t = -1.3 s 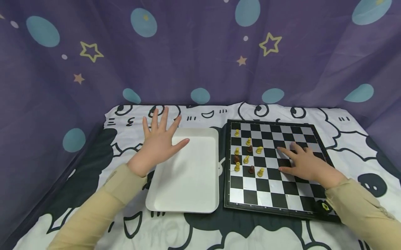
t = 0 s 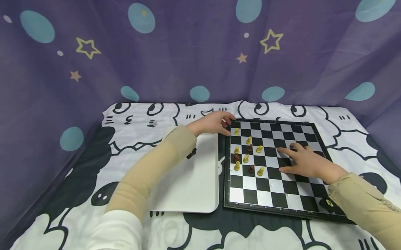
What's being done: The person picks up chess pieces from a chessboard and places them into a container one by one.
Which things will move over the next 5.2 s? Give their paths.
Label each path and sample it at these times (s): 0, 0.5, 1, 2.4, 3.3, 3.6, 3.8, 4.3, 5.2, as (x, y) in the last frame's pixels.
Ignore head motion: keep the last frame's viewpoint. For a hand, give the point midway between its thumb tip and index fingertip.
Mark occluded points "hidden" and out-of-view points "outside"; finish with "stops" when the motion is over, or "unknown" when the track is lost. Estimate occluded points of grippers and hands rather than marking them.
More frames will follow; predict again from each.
yellow chess pawn: (236, 132) (236, 132) (236, 132) (238, 131) (232, 127) (230, 130) (227, 131) (216, 134) (208, 138)
left hand: (228, 127) (231, 126) (231, 129) (233, 131) (229, 128) (227, 130) (224, 131) (213, 135) (204, 138)

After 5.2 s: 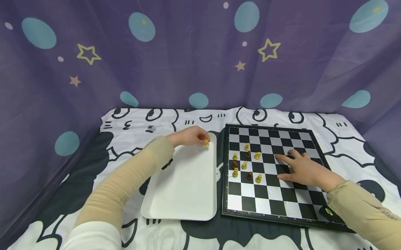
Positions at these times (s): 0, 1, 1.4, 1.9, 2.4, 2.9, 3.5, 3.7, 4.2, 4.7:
left hand: (203, 144) (204, 146) (202, 143) (200, 139) (205, 135) (213, 133) (227, 139) (230, 144) (235, 153) (233, 156)

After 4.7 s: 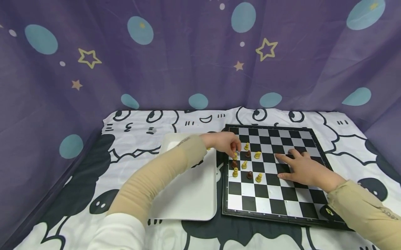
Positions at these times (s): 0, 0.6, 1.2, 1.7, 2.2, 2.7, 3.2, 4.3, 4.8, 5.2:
yellow chess pawn: (235, 156) (235, 155) (235, 155) (236, 150) (235, 150) (226, 147) (216, 146) (208, 154) stops
left hand: (233, 155) (231, 157) (231, 157) (232, 152) (231, 152) (223, 148) (213, 147) (204, 156) stops

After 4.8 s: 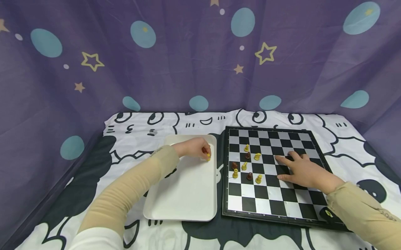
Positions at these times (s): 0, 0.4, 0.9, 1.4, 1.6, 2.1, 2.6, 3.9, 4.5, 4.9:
left hand: (204, 159) (204, 157) (203, 151) (205, 149) (206, 148) (211, 149) (222, 154) (231, 167) stops

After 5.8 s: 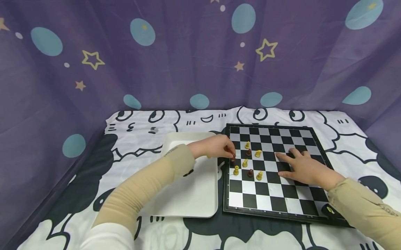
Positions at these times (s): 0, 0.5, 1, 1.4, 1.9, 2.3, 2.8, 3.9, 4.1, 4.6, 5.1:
dark brown chess pawn: (233, 158) (229, 156) (223, 153) (215, 155) (211, 158) (209, 161) (207, 162) (207, 162) (207, 162) (207, 162) hidden
left hand: (229, 158) (225, 155) (218, 152) (211, 154) (206, 158) (205, 160) (204, 162) (201, 157) (203, 156) (212, 160) (222, 163)

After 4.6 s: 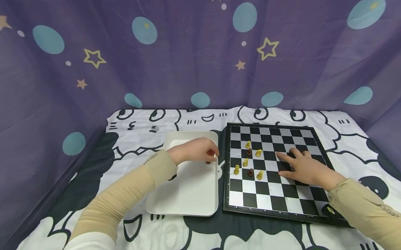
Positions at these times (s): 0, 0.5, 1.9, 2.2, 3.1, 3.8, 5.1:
yellow chess piece: (236, 169) (236, 169) (236, 169) (237, 170) (238, 167) (234, 163) (205, 145)
left hand: (212, 159) (222, 162) (234, 170) (234, 171) (235, 169) (232, 165) (202, 145)

